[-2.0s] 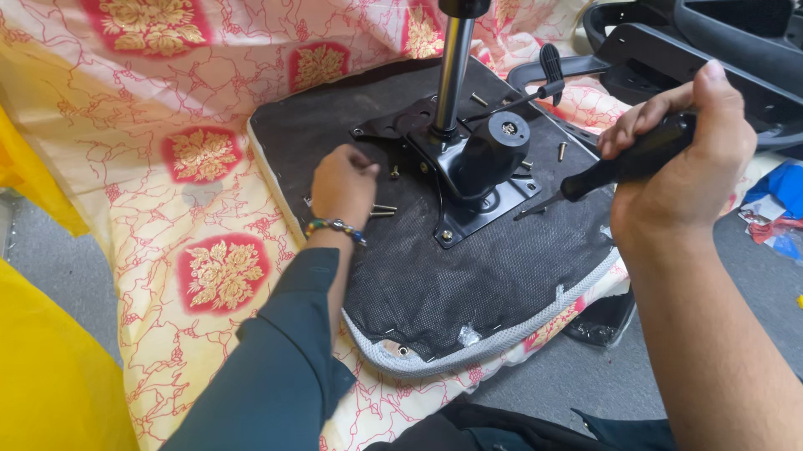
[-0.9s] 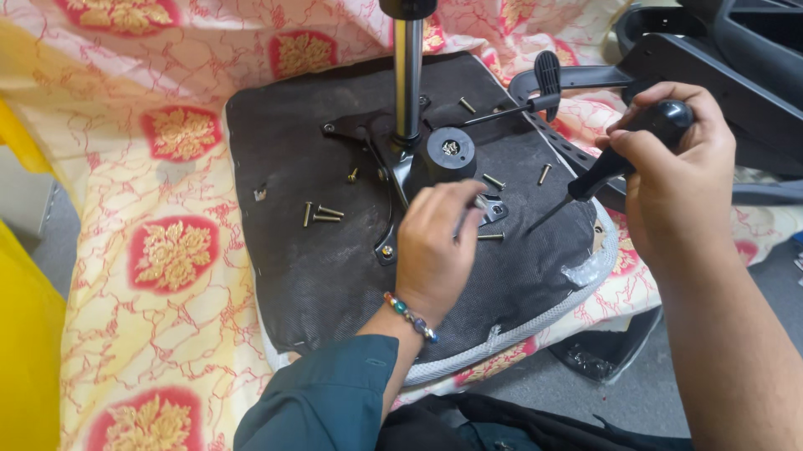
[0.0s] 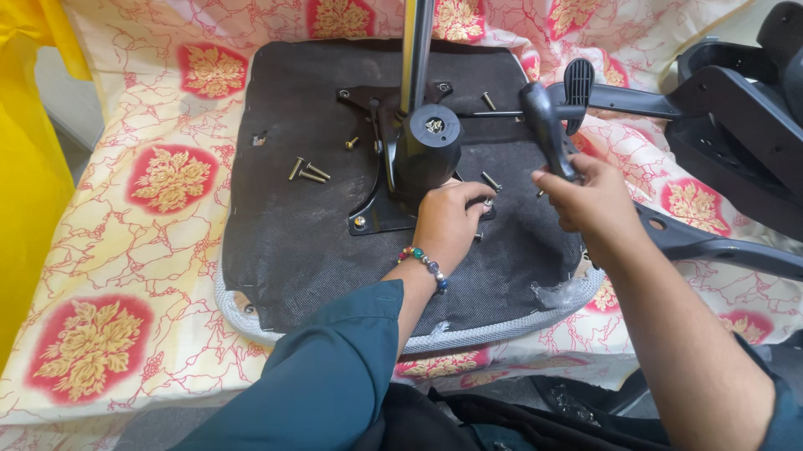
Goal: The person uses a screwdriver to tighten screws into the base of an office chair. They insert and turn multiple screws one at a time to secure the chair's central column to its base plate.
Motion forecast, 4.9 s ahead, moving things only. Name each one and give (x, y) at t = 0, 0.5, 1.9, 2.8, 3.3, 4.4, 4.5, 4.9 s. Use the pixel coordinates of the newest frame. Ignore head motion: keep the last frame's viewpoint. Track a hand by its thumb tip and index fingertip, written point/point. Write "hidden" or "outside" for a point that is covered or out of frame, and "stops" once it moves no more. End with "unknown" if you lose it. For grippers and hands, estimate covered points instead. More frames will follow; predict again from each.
black-handled screwdriver: (550, 140) (521, 180) (573, 118) (571, 118) (538, 117) (538, 110) (537, 106) (585, 137)
left hand: (484, 204)/(491, 193) (495, 209)/(495, 198) (496, 208)/(495, 194) stops
right hand: (538, 178)/(545, 176) (523, 208)/(546, 193) (536, 158)/(542, 134) (537, 144)/(529, 135) (528, 158)/(509, 133) (505, 139)/(506, 122) (520, 140)/(507, 128) (531, 150)/(549, 145)

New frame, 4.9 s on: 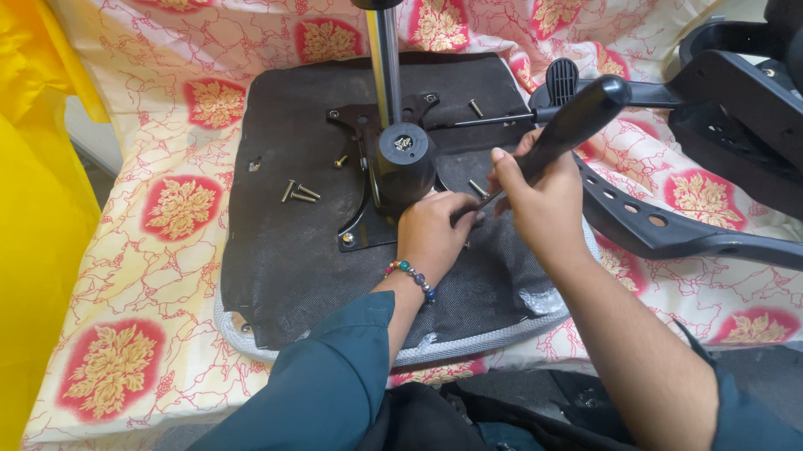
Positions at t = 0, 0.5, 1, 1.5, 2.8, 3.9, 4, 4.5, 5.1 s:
black-handled screwdriver: (555, 140) (517, 139) (540, 130) (542, 120) (513, 118) (505, 118) (519, 123) (541, 125) (521, 122)
right hand: (500, 158)/(520, 151) (473, 157)/(501, 146) (494, 161)/(515, 144) (511, 158)/(497, 155) (487, 154)/(502, 135) (488, 153)/(486, 146) (487, 153)/(506, 150) (513, 150)/(507, 142) (489, 161)/(483, 152)

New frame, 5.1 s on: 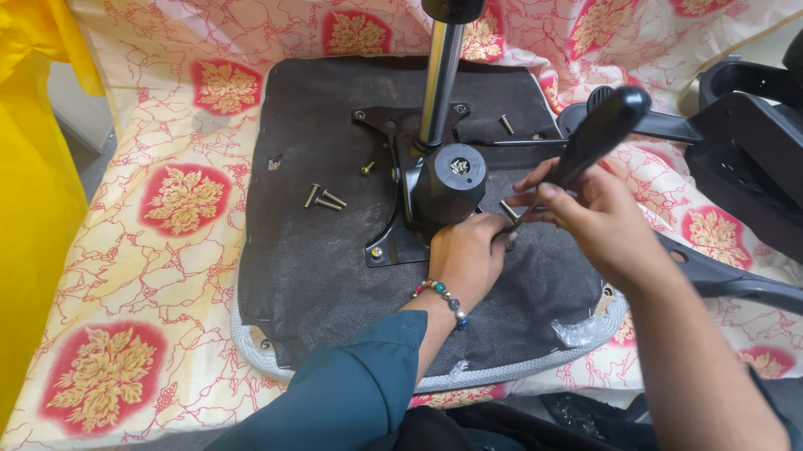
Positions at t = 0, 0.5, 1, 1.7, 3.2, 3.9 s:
black-handled screwdriver: (582, 152) (576, 144) (581, 152) (576, 150) (575, 153) (570, 165)
right hand: (543, 189)/(536, 179) (549, 175)/(544, 161) (547, 186)/(535, 162) (535, 185)/(553, 162) (542, 186)/(550, 158) (518, 188)/(547, 173)

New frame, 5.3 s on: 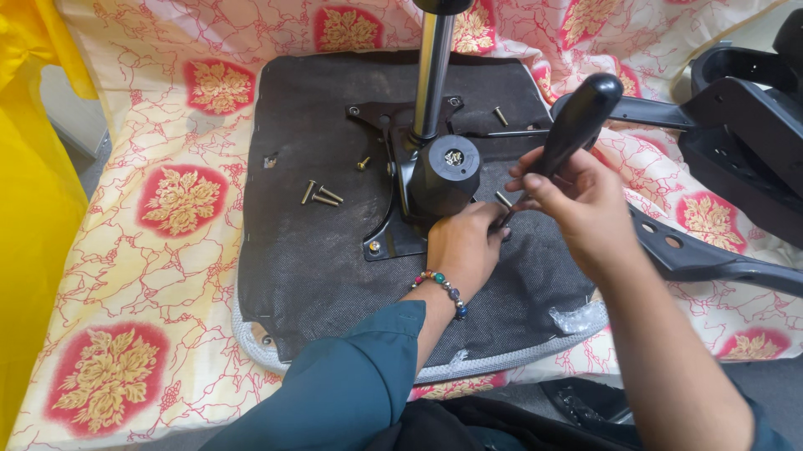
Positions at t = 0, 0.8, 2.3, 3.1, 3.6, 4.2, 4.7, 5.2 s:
black-handled screwdriver: (562, 143) (560, 145) (573, 155) (563, 165) (557, 162) (562, 151) (568, 174) (570, 165)
right hand: (526, 178)/(525, 157) (517, 177)/(544, 136) (523, 174)/(533, 158) (517, 176)/(564, 150) (533, 195)/(531, 168) (529, 183)/(547, 164) (524, 193)/(550, 126) (526, 187)/(549, 173)

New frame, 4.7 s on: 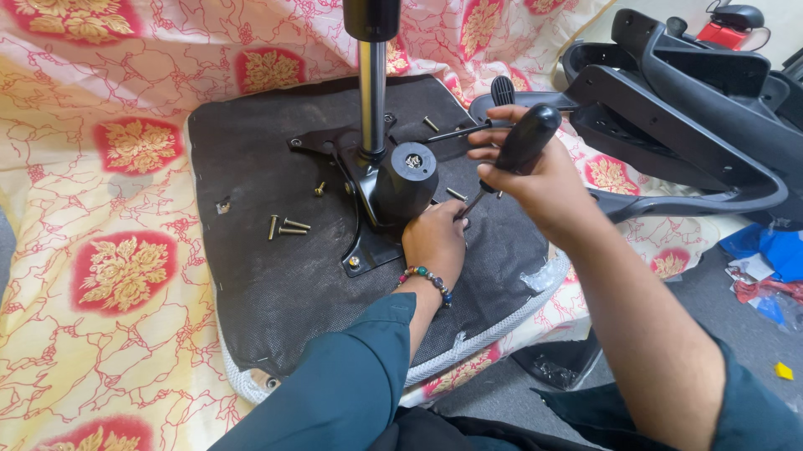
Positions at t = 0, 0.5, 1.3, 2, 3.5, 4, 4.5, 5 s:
black-handled screwdriver: (513, 154) (510, 148) (546, 61) (433, 97) (395, 87) (394, 91) (391, 96) (399, 87)
left hand: (464, 220)/(464, 213) (464, 219)/(466, 211) (475, 214)/(473, 206) (500, 195)/(490, 187) (375, 119)/(371, 127) (376, 127)/(367, 127) (381, 123)/(372, 134) (373, 118)/(364, 124)
right hand: (483, 177)/(489, 119) (479, 174)/(495, 158) (520, 61)/(526, 70) (428, 116)/(436, 117) (403, 111)/(399, 95) (404, 114)/(398, 97) (393, 119)/(395, 109) (394, 100)/(405, 102)

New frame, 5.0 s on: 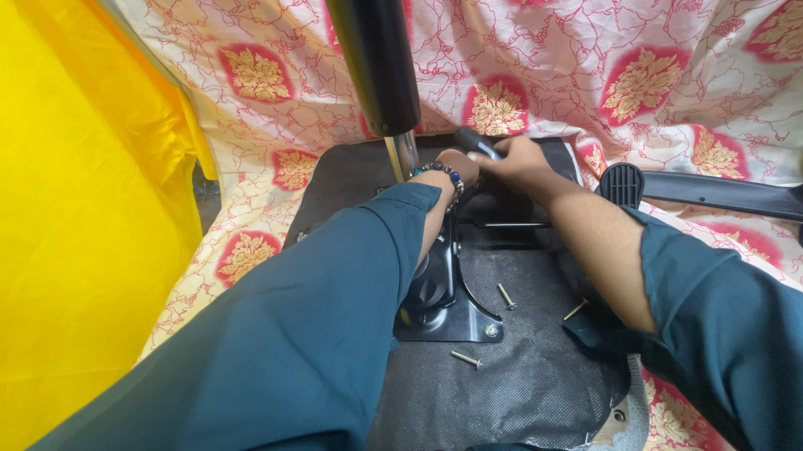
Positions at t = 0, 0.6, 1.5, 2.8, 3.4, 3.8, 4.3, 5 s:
black-handled screwdriver: (486, 149) (525, 84) (502, 98) (472, 102) (484, 104) (493, 100) (487, 96) (478, 101)
left hand: (472, 169)/(463, 173) (465, 180)/(459, 183) (471, 180)/(465, 181) (479, 143)/(471, 131) (487, 130)/(476, 113) (495, 132)/(485, 117) (489, 125)/(479, 120) (490, 126)/(481, 116)
right hand: (473, 163)/(493, 163) (507, 101)/(533, 71) (485, 113)/(509, 83) (464, 115)/(472, 94) (463, 121)/(487, 93) (472, 104)/(491, 80) (481, 96)/(480, 67) (468, 113)/(469, 91)

